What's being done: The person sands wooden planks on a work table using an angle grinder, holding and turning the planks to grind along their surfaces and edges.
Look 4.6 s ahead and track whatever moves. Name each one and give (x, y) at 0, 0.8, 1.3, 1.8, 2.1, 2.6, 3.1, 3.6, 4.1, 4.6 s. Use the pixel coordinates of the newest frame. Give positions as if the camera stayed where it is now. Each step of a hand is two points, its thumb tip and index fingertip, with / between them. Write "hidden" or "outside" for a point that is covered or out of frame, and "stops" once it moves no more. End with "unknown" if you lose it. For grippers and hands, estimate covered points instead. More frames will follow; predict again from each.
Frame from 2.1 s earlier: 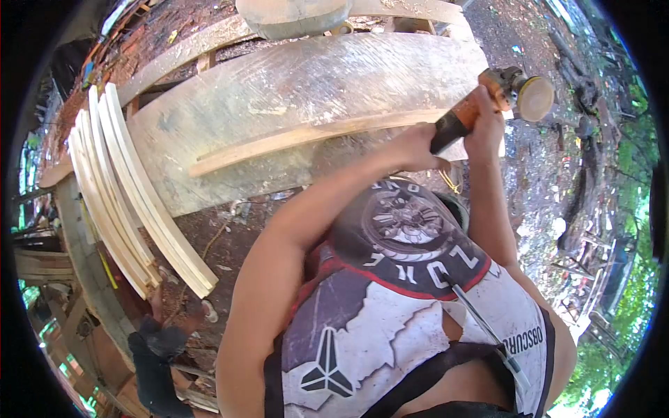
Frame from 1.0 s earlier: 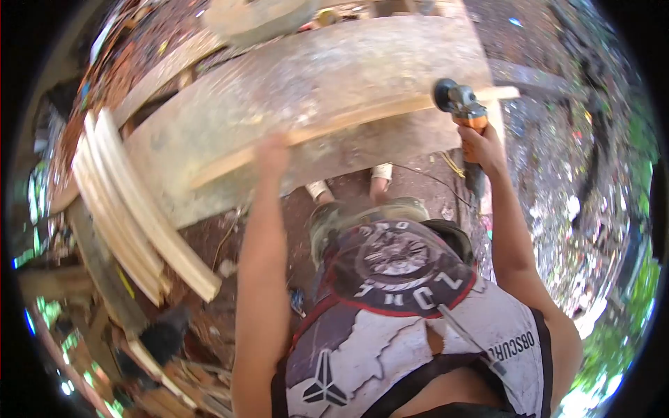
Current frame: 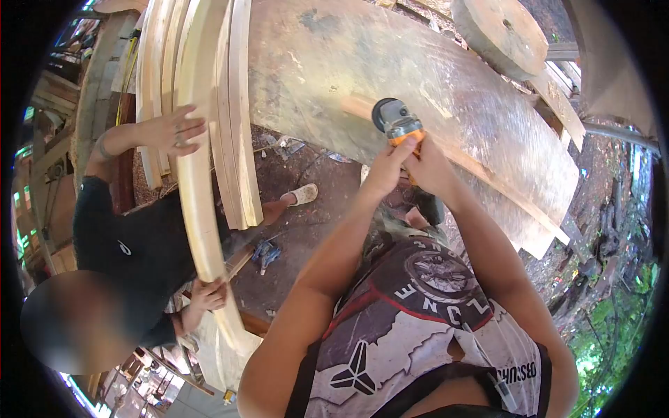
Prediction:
orange and black angle grinder: (409, 142) (374, 129) (409, 149) (472, 189) (504, 212) (437, 168) (401, 142) (497, 208) (424, 153) (400, 136)
left hand: (410, 138)/(418, 143) (373, 121)/(386, 130) (409, 145)/(416, 148) (476, 186)/(473, 193) (513, 212)/(505, 212) (439, 157)/(442, 161) (396, 130)/(407, 141) (510, 204)/(500, 215) (424, 142)/(428, 156) (356, 121)/(350, 119)
right hand: (403, 149)/(413, 138) (370, 134)/(379, 120) (404, 156)/(410, 140) (465, 195)/(472, 181) (498, 212)/(498, 205) (429, 169)/(433, 156) (392, 148)/(407, 138) (487, 209)/(486, 205) (416, 154)/(432, 152) (386, 141)/(403, 133)

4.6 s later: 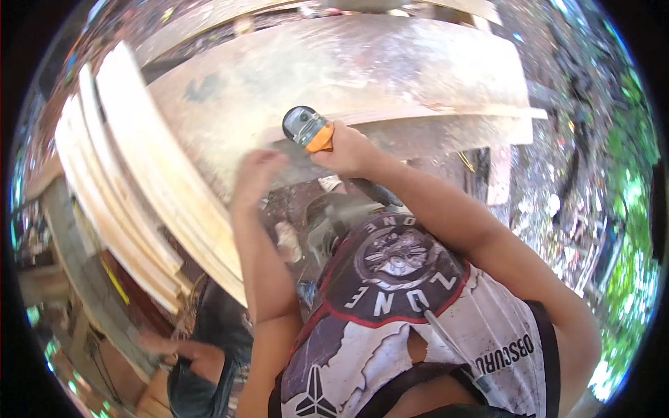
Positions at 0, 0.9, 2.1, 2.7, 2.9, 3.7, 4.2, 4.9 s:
orange and black angle grinder: (326, 141) (488, 132) (402, 140) (372, 144) (424, 138) (516, 125) (530, 130) (444, 133)
long pale wooden plank: (402, 112) (422, 114) (401, 111) (410, 109) (421, 110) (428, 117) (427, 118) (414, 110)
left hand: (283, 155)/(278, 155) (279, 100)/(279, 112) (262, 105)/(273, 122) (251, 112)/(272, 127) (290, 111)/(283, 125) (337, 105)/(326, 118) (336, 104)/(325, 117) (342, 95)/(338, 106)
right hand: (317, 156)/(328, 135) (478, 133)/(478, 130) (388, 147)/(399, 137) (364, 162)/(379, 144) (415, 151)/(423, 140) (509, 127)/(509, 124) (523, 123)/(522, 127) (435, 141)/(440, 134)

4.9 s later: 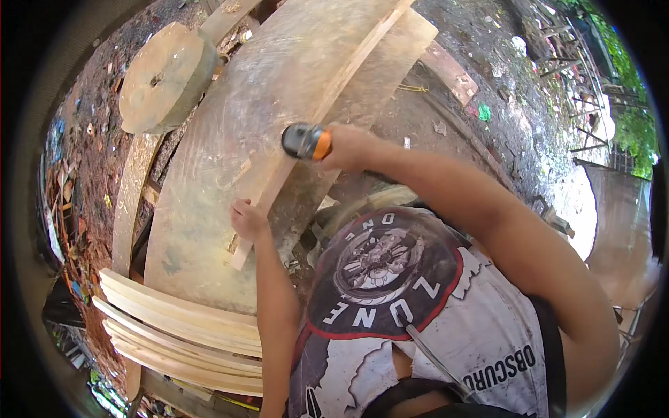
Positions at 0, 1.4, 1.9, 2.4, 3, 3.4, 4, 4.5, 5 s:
orange and black angle grinder: (326, 145) (429, 7) (389, 58) (409, 35) outside (428, 14) (388, 49) (426, 10) (414, 25)
long pale wooden plank: (311, 120) (344, 85) (338, 86) (348, 73) (350, 78) (349, 75) (341, 80) (347, 79) (343, 87)
left hand: (235, 199)/(246, 200) (281, 142)/(281, 155) (286, 132)/(286, 147) (300, 99)/(298, 113) (282, 117)/(286, 135) (285, 111)/(287, 130) (284, 110)/(287, 127) (282, 116)/(284, 134) (277, 129)/(280, 146)
right hand: (324, 164)/(327, 148) (417, 11)/(420, 9) (382, 71)/(382, 65) (405, 46)/(401, 42) (432, 3)/(431, 2) (421, 22)/(423, 23) (389, 59)/(386, 50) (421, 18)/(420, 16) (411, 34)/(408, 28)

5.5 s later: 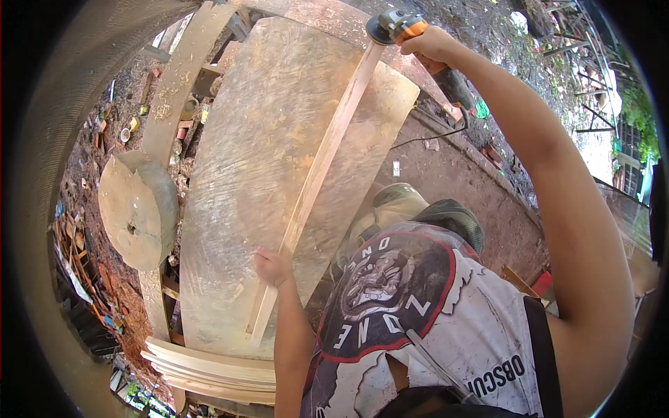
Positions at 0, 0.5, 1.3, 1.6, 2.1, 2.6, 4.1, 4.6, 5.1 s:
orange and black angle grinder: (417, 39) (378, 124) (396, 86) (418, 46) (394, 93) (327, 244) (433, 296) (431, 304) (430, 308)
long pale wooden plank: (317, 176) (309, 191) (309, 192) (313, 183) (307, 196) (282, 268) (345, 224) (370, 335) (402, 355)
left hand: (259, 247)/(267, 252) (263, 238)/(269, 245) (260, 242)/(266, 247) (258, 243)/(266, 247) (259, 239)/(267, 244) (217, 300)/(227, 285) (306, 313)/(299, 303) (348, 391)/(370, 372) outside
right hand: (404, 54)/(409, 47) (368, 147)/(372, 131) (384, 108)/(387, 95) (405, 61)/(411, 55) (383, 113)/(389, 99) (326, 262)/(328, 244) (427, 297)/(430, 284) (425, 304)/(426, 293) (425, 304)/(428, 291)

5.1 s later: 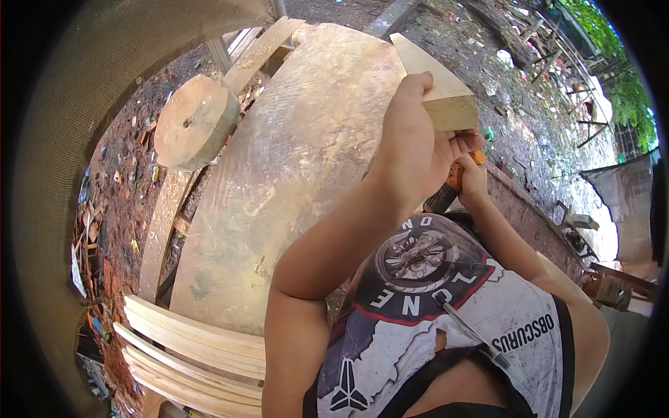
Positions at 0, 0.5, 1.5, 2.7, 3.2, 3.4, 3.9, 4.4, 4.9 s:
orange and black angle grinder: (464, 167) (455, 161) (309, 226) (308, 157) (360, 77) (374, 70) (367, 135) (409, 64) (433, 30)
long pale wooden plank: (431, 75) (387, 102) (321, 166) (321, 159) (337, 140) (340, 133) (352, 128) (360, 117) (370, 110)
left hand: (422, 75)/(458, 93) (358, 141)/(385, 137) (257, 277)/(276, 274) (275, 283)/(275, 271) (273, 240)/(269, 262) (316, 176)/(291, 172) (323, 189)/(315, 185) (320, 189)/(308, 180) (319, 195)/(303, 180)
right hand: (457, 152)/(455, 147) (447, 153)/(446, 148) (314, 247)/(313, 232) (299, 180)/(312, 171) (354, 87)/(361, 84) (370, 77)/(368, 78) (371, 143)/(367, 132) (409, 69)/(407, 65) (428, 32)/(430, 34)

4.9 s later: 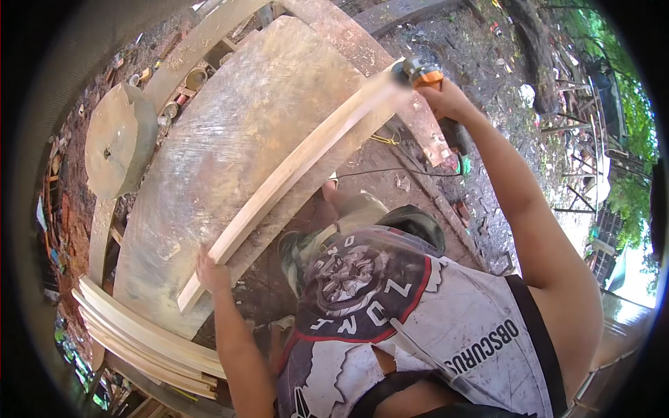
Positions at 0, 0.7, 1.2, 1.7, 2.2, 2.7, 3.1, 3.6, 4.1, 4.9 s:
orange and black angle grinder: (432, 87) (449, 108) (402, 119) (292, 183) (275, 196) (344, 124) (369, 107) (299, 154) (364, 103) (372, 107)
long pale wooden plank: (295, 165) (279, 171) (248, 183) (239, 187) (238, 188) (251, 178) (250, 181) (245, 186) (247, 182) (247, 181)
left hand: (214, 264)/(203, 244) (212, 256)/(200, 243) (233, 214)/(221, 202) (208, 254)/(201, 250) (177, 256)/(174, 258) (190, 214)/(192, 219) (193, 211)/(193, 217) stops
right hand: (419, 89)/(424, 88) (453, 95)/(443, 95) (398, 109)/(394, 107) (278, 198)/(285, 177) (268, 212)/(280, 189) (332, 138)/(334, 126) (354, 113)/(362, 109) (291, 169)/(291, 153) (347, 108)/(351, 104) (357, 114)/(361, 108)

